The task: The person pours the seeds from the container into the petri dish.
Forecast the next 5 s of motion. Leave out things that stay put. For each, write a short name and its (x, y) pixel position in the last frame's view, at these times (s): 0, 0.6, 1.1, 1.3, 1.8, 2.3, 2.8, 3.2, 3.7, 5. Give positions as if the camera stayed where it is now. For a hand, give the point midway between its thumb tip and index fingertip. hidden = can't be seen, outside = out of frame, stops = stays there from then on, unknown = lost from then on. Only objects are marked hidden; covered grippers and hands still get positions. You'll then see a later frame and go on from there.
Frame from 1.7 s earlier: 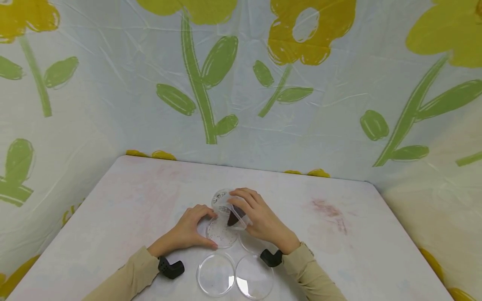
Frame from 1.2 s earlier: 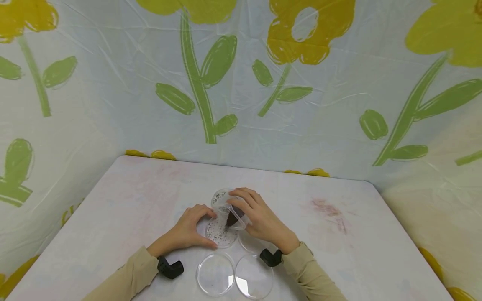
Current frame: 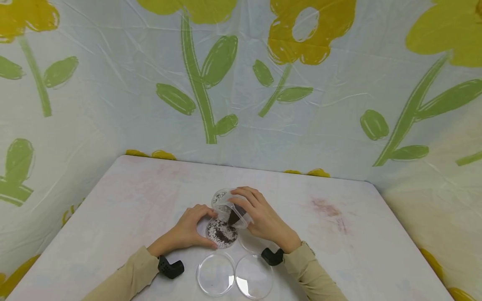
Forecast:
clear plastic seed container: (237, 214) (238, 213) (238, 211) (240, 209) (248, 199) (270, 189) (275, 190) stops
right hand: (249, 208) (250, 208) (248, 207) (247, 207) (260, 198) (281, 187) (289, 188) (290, 188) (301, 194) (268, 237)

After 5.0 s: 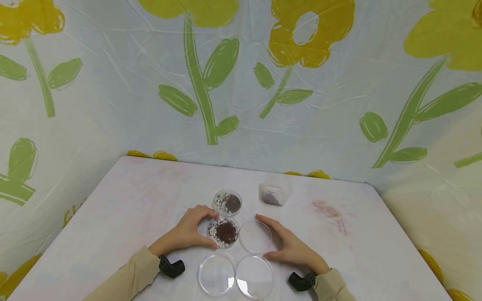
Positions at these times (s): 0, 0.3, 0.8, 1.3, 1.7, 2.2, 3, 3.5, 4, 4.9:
clear petri dish lid: (255, 237) (255, 237) (256, 233) (257, 231) (253, 225) (233, 225) (222, 230) stops
left hand: (226, 231) (226, 231) (226, 228) (225, 228) (225, 229) (226, 231) (224, 229) (207, 244) (215, 272) (217, 275)
right hand: (269, 237) (269, 235) (272, 230) (270, 225) (256, 220) (232, 224) (224, 231) (243, 206) (297, 174) (291, 188)

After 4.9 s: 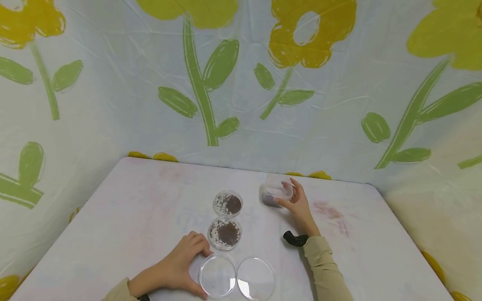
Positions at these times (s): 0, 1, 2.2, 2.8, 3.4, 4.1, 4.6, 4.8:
clear plastic seed container: (276, 191) (274, 189) (246, 233) (239, 246) (236, 250) stops
right hand: (292, 189) (286, 187) (261, 230) (256, 247) (255, 251) (252, 251) stops

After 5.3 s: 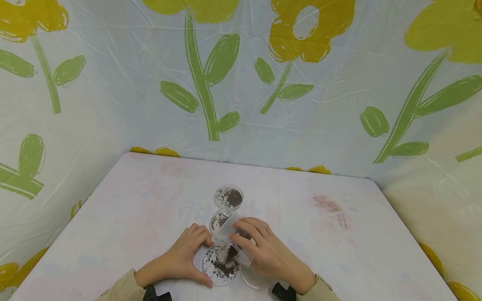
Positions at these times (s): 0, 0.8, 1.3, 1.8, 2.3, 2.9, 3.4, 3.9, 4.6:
clear plastic seed container: (236, 240) (236, 239) (237, 238) (246, 230) (266, 206) (277, 202) stops
right hand: (252, 242) (251, 241) (252, 240) (258, 228) (279, 206) (291, 201) (295, 201) (304, 192) (286, 209)

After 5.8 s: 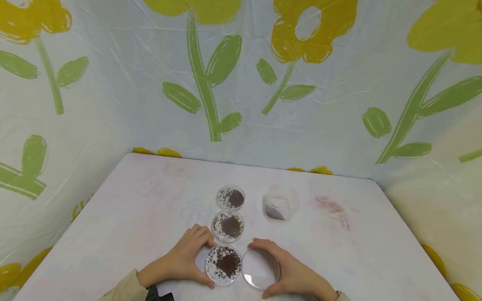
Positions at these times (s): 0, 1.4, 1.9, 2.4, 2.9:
clear petri dish lid: (261, 268) (262, 266) (255, 260) (238, 257) (223, 263)
right hand: (265, 270) (264, 265) (255, 259) (239, 253) (224, 261)

